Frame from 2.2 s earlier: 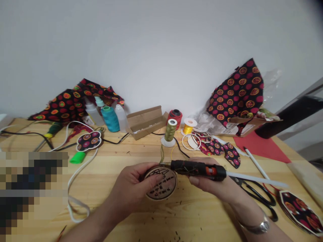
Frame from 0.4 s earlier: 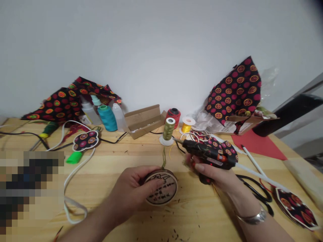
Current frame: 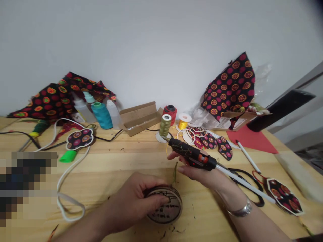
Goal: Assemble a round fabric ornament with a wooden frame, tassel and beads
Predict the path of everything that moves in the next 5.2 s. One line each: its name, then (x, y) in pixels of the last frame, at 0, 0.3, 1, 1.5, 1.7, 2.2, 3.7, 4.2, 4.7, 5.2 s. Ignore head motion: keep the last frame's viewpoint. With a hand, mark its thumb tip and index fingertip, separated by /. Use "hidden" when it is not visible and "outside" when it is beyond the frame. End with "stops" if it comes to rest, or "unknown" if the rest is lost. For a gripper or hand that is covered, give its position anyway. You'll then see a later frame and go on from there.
round wooden-framed ornament with calligraphy: (164, 204) (164, 205) (163, 207) (161, 198) (155, 190) (151, 181) (152, 183) stops
black hot glue gun: (192, 155) (189, 158) (192, 153) (195, 150) (199, 154) (192, 165) (193, 165) (193, 164) stops
left hand: (169, 200)/(177, 201) (169, 201)/(176, 203) (167, 201)/(176, 195) (166, 191)/(172, 193) (162, 181)/(167, 179) (155, 171)/(160, 162) (157, 173)/(161, 164) stops
right hand: (177, 168)/(171, 159) (176, 173)/(176, 169) (179, 167)/(184, 167) (181, 160)/(181, 158) (185, 163)/(188, 164) (182, 178)/(191, 177) (183, 175)/(194, 176) (183, 176)/(195, 177) (184, 175)/(195, 177) (185, 175)/(192, 178)

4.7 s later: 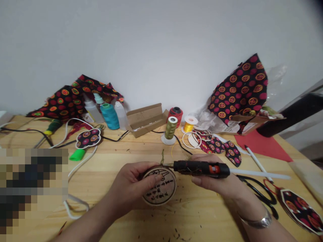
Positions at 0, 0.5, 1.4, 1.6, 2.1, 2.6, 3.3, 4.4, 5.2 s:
round wooden-framed ornament with calligraphy: (159, 186) (159, 186) (161, 189) (161, 188) (158, 184) (152, 173) (156, 179) (148, 165) (146, 167)
black hot glue gun: (201, 169) (203, 168) (200, 170) (199, 170) (205, 165) (188, 162) (175, 173) (196, 173) (180, 190)
left hand: (164, 176)/(168, 170) (164, 176)/(167, 169) (165, 178)/(168, 169) (166, 179)/(169, 168) (163, 174)/(164, 165) (153, 163)/(153, 155) (158, 169)/(161, 160) (148, 162)/(149, 154) (150, 164)/(155, 156)
right hand: (191, 180)/(202, 182) (193, 180)/(200, 183) (190, 181)/(201, 182) (190, 182)/(202, 183) (193, 172)/(202, 178) (191, 162)/(189, 160) (178, 179)/(172, 169) (184, 172)/(187, 170) (181, 189)/(183, 191)

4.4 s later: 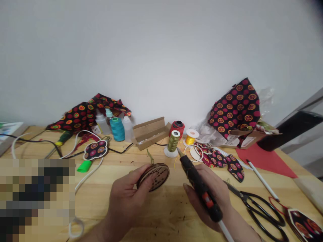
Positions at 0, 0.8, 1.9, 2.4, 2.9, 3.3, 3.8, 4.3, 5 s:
round wooden-framed ornament with calligraphy: (153, 177) (152, 179) (157, 181) (168, 193) (169, 196) (169, 195) (169, 194) (166, 189) (167, 189)
black hot glue gun: (200, 187) (184, 204) (177, 204) (181, 213) stops
left hand: (154, 175)/(154, 167) (155, 177)/(160, 169) (157, 170)/(157, 164) (171, 186)/(173, 177) (173, 190)/(176, 184) (173, 189)/(176, 179) (172, 187)/(174, 178) (169, 182)/(171, 171) (169, 185)/(171, 174)
right hand: (188, 186)/(191, 184) (185, 204)/(187, 206) (189, 209)/(176, 193) (178, 189)/(176, 182) (179, 187)/(180, 190) (180, 186)/(180, 189) (180, 184)/(180, 188) (178, 184)/(175, 183) (179, 183)/(178, 187)

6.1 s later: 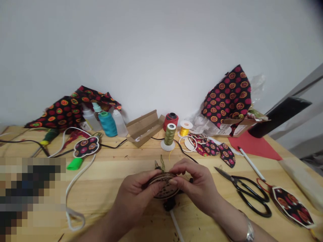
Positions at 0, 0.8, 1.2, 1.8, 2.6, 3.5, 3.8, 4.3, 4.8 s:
round wooden-framed ornament with calligraphy: (164, 186) (166, 185) (167, 185) (167, 186) (166, 188) (167, 188) (155, 172) (147, 166) (143, 191)
left hand: (168, 183)/(172, 173) (160, 178)/(164, 173) (160, 180)/(167, 176) (162, 179)/(169, 174) (162, 178)/(168, 177) (162, 180)/(169, 176) (148, 165)/(149, 159) (138, 158)/(137, 155) (137, 184)/(134, 176)
right hand: (170, 179)/(170, 175) (175, 173)/(175, 175) (174, 174)/(175, 177) (174, 175)/(175, 177) (172, 175)/(175, 178) (173, 181)/(172, 157) (187, 155)/(184, 151) (210, 178)/(204, 176) (215, 172)/(215, 178)

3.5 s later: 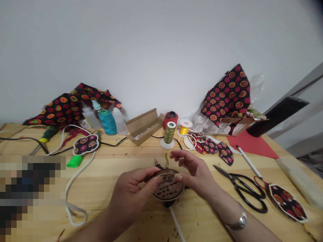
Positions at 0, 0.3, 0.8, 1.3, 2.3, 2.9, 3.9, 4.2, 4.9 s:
round wooden-framed ornament with calligraphy: (167, 185) (155, 170) (148, 163) (143, 187) (148, 163) (149, 163) (144, 158) stops
olive green thread spool: (169, 134) (169, 134) (169, 134) (169, 134) (169, 134) (169, 134) (169, 134) (169, 135) (165, 127)
green tassel with yellow cord: hidden hidden (191, 168) (191, 168) (191, 168) (191, 168) (191, 168) (191, 168) (199, 168)
left hand: (162, 177)/(168, 173) (148, 162)/(150, 156) (138, 155)/(138, 152) (137, 181)/(134, 173) (142, 156)/(142, 154) (142, 156)/(142, 155) (135, 154)/(137, 151) stops
right hand: (173, 178)/(171, 155) (186, 153)/(183, 149) (209, 175)/(203, 173) (213, 170)/(214, 176) (212, 181)/(216, 188) (211, 200)/(225, 208) (178, 153)/(188, 169) (167, 144)/(172, 138) (165, 135)/(169, 135)

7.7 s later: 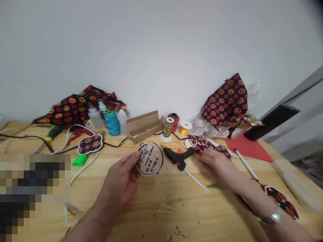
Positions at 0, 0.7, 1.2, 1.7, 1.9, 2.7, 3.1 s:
round wooden-framed ornament with calligraphy: (149, 159) (153, 162) (156, 167) (161, 170) (162, 169) (162, 168) (164, 165)
green tassel with yellow cord: hidden (204, 171) (182, 179) (179, 167) (180, 167) (178, 164) (181, 161)
left hand: (142, 154)/(144, 152) (145, 156)/(147, 154) (151, 157)/(151, 156) (152, 163)/(152, 159) (152, 163)/(152, 159) (155, 162)/(154, 156) (162, 167)/(158, 152)
right hand: (202, 161)/(199, 168) (214, 164)/(212, 166) (174, 164)/(172, 160) (169, 175)/(169, 169) (169, 173)/(169, 171) (169, 165)/(172, 171) (172, 160)/(176, 169)

